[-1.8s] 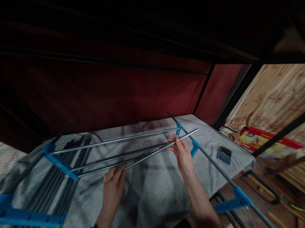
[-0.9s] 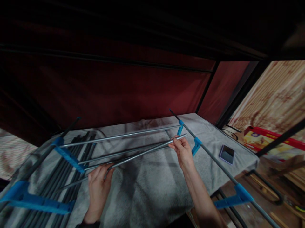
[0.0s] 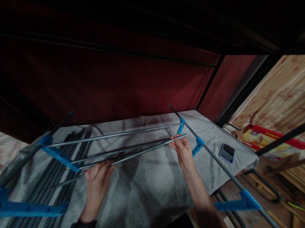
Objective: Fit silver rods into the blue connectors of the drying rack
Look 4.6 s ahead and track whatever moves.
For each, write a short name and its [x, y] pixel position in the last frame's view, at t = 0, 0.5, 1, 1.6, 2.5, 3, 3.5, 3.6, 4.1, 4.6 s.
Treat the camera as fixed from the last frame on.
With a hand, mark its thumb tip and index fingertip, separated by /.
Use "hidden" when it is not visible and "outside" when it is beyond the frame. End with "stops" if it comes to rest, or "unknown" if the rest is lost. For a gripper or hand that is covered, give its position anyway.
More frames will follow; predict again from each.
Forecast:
silver metal rod: [131, 156] [133, 155] [136, 157] [138, 161] [136, 167] [134, 169] [135, 168] [135, 168] [137, 168] [136, 166]
left hand: [112, 167]/[113, 163] [117, 165]/[118, 163] [123, 162]/[124, 162] [105, 173]/[110, 169] [92, 176]/[80, 178] [93, 176]/[85, 185] [96, 176]/[86, 184] [96, 176]/[86, 185] [96, 174]/[85, 187] [92, 177]/[84, 186]
right hand: [175, 137]/[176, 137] [170, 138]/[173, 138] [165, 145]/[167, 146] [169, 149]/[174, 153] [169, 157]/[170, 159] unknown

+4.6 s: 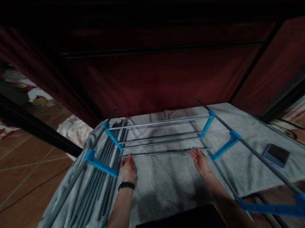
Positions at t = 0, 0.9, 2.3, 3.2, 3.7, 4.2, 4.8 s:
left hand: [132, 155]/[127, 160] [137, 157]/[134, 160] [142, 156]/[137, 159] [155, 154]/[151, 156] [155, 154]/[151, 156] stops
right hand: [198, 148]/[197, 151] [197, 145]/[201, 148] [196, 147]/[201, 148] [188, 148]/[195, 151] [188, 149]/[195, 151] [184, 150]/[191, 153] [187, 149]/[191, 152]

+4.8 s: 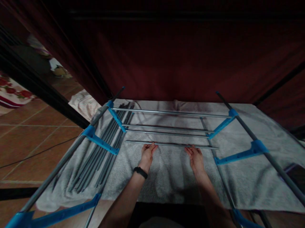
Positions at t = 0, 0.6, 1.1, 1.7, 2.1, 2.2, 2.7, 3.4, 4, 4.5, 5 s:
left hand: [156, 142]/[150, 146] [136, 139]/[134, 142] [133, 137]/[131, 142] [147, 138]/[144, 143] [145, 139]/[142, 144] [144, 139]/[141, 144] [144, 138]/[142, 144] [145, 139]/[142, 144] [147, 140]/[143, 145] stops
right hand: [190, 145]/[193, 150] [192, 148]/[196, 152] [192, 148]/[196, 151] [194, 144]/[196, 147] [200, 140]/[200, 145] [205, 140]/[204, 144] [210, 143]/[206, 145] [201, 142]/[205, 149] [191, 142]/[197, 146] [186, 143]/[192, 147] [188, 146]/[193, 146]

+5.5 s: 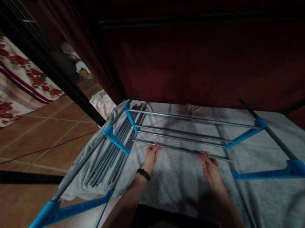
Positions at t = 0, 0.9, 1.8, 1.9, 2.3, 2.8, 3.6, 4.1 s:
left hand: [160, 145]/[156, 147] [155, 144]/[153, 148] [154, 144]/[152, 145] [153, 143]/[152, 145] [152, 143]/[150, 146] [145, 141]/[141, 145] [142, 142]/[140, 145] [141, 142]/[140, 146]
right hand: [204, 155]/[208, 156] [206, 156]/[210, 160] [209, 156]/[210, 158] [208, 156]/[210, 159] [210, 158]/[213, 161] [209, 159]/[211, 158] [211, 157]/[212, 157] [209, 156]/[211, 157]

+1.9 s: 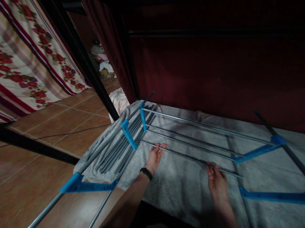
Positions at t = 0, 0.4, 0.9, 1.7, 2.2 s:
left hand: [160, 144]/[159, 145] [159, 143]/[157, 145] [153, 140]/[148, 143] [150, 141]/[148, 143] [149, 140]/[147, 144]

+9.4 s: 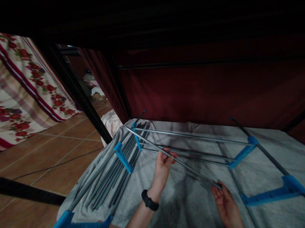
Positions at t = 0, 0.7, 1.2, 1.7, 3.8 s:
silver metal rod: [180, 162] [175, 161] [169, 162] [178, 165] [182, 169]
left hand: [175, 155]/[169, 151] [159, 147]/[155, 145] [141, 151]/[137, 152] [151, 158]/[147, 161] [165, 162]/[162, 167]
right hand: [221, 187]/[222, 185] [224, 186]/[223, 184] [223, 174]/[224, 174] [227, 172]/[230, 174] unknown

